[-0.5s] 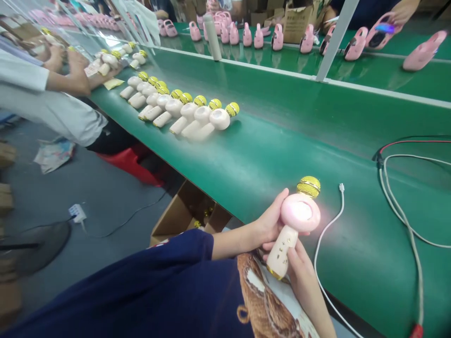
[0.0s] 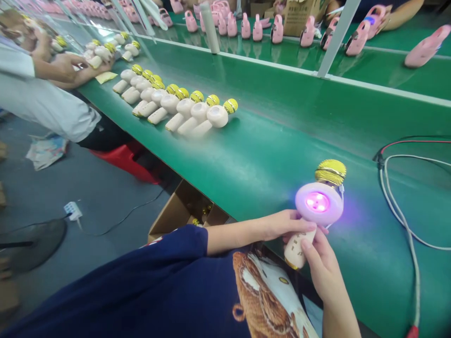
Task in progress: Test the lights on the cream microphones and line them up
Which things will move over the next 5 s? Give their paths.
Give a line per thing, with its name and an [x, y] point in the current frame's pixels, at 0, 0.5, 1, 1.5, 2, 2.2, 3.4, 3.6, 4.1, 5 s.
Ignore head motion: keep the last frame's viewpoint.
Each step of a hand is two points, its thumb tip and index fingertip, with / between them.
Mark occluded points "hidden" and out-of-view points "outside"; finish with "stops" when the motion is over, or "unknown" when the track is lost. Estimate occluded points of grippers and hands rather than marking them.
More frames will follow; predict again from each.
cream microphone with gold head: [316, 210] [318, 157] [340, 164] [287, 216] [285, 232] [286, 231] [283, 229] [284, 230] [289, 229] [315, 198]
white charging cable: [413, 246] [413, 233] [418, 242] [316, 284] [310, 289] [310, 288] [309, 289] [309, 289] [309, 287] [424, 295]
left hand: [319, 226]/[326, 232] [327, 153]/[326, 168] [373, 162]/[363, 178] [277, 233]/[289, 236] [264, 270]/[275, 263] [266, 266]/[272, 261] [260, 274]/[267, 263] [266, 264]/[265, 263] [268, 254]/[278, 258] [318, 213]/[329, 226]
right hand: [308, 238]/[300, 229] [331, 198]/[334, 203] [347, 246]/[331, 241] [335, 239]/[327, 243] [327, 247]/[322, 251] [329, 247]/[323, 251] [327, 248]/[322, 253] [328, 248]/[322, 253] [331, 248]/[325, 251] [316, 282]/[298, 286]

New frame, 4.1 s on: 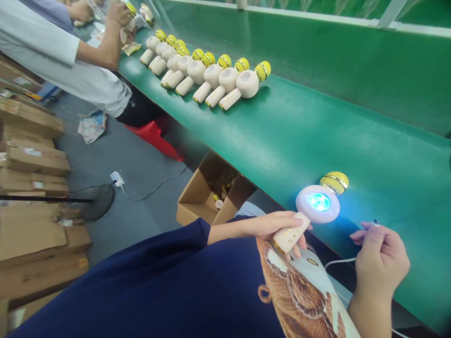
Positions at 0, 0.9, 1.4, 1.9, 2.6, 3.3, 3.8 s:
cream microphone with gold head: [314, 208] [373, 181] [399, 173] [409, 167] [447, 154] [374, 158] [370, 157]
white charging cable: [340, 261] outside outside outside outside outside outside
left hand: [305, 223]/[311, 230] [370, 187]/[381, 203] [419, 195]/[393, 197] [449, 195]/[399, 188] outside [398, 179]/[368, 178] [400, 178]/[361, 175]
right hand: [376, 226]/[363, 230] [357, 256]/[333, 256] [389, 247]/[350, 245] [389, 236]/[342, 229] [438, 247]/[388, 250] [371, 211]/[331, 213] [365, 207]/[328, 207]

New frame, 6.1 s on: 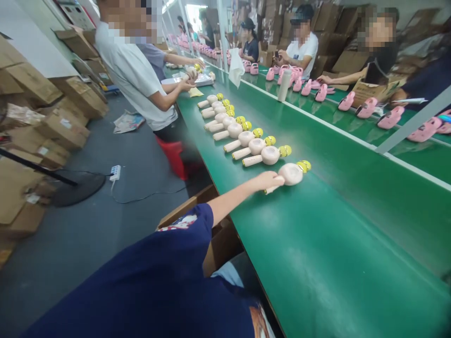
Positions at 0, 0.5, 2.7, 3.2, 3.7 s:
cream microphone with gold head: [288, 176] [283, 166] stops
left hand: [284, 185]/[280, 187] [291, 185]/[286, 177] outside unknown

